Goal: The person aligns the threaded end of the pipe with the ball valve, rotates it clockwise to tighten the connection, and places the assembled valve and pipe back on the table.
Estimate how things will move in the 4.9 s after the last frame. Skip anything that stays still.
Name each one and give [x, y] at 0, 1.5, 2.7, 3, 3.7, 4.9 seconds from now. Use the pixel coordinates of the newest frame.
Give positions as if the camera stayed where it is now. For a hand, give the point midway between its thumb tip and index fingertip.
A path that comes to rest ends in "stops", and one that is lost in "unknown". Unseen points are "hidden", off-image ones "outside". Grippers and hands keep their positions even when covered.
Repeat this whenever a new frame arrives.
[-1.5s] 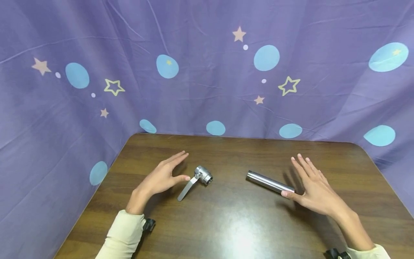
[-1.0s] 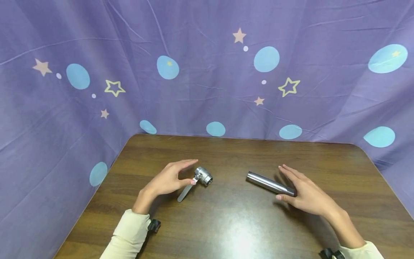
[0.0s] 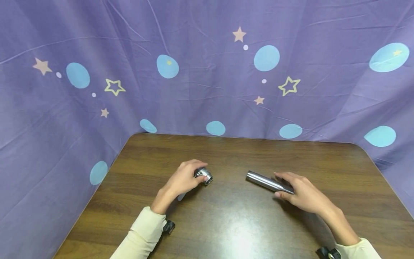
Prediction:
left hand: [203, 171] [200, 174] [199, 176] [193, 174] [199, 173] [199, 174]

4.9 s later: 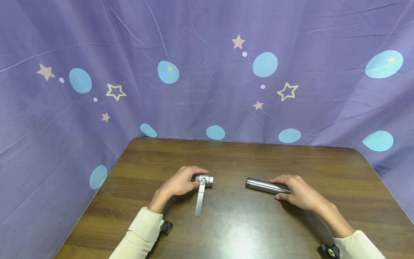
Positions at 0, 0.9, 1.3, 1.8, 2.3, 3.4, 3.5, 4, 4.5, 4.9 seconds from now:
steel ball valve with lever handle: [203, 182] [202, 182] [204, 182] [204, 181] [203, 176] [205, 168] [206, 167] [207, 163] [213, 161] [217, 158]
threaded steel pipe: [270, 187] [270, 187] [270, 187] [270, 187] [269, 189] [268, 173] [268, 172] [266, 167] [264, 164] [263, 161]
left hand: [199, 178] [199, 178] [200, 179] [200, 179] [199, 173] [201, 166] [201, 165] [203, 162] [209, 159] [212, 155]
right hand: [267, 189] [267, 189] [268, 189] [268, 189] [268, 189] [268, 173] [268, 171] [267, 167] [266, 163] [265, 160]

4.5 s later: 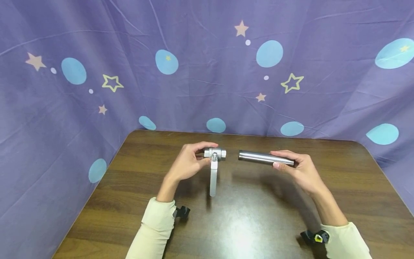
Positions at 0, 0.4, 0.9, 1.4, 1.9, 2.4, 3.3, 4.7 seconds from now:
steel ball valve with lever handle: [214, 156] [218, 153] stops
threaded steel pipe: [267, 159] [266, 156] [263, 153] [262, 154] stops
left hand: [209, 154] [213, 150] [217, 150] stops
right hand: [268, 158] [267, 154] [265, 153] [263, 154] stops

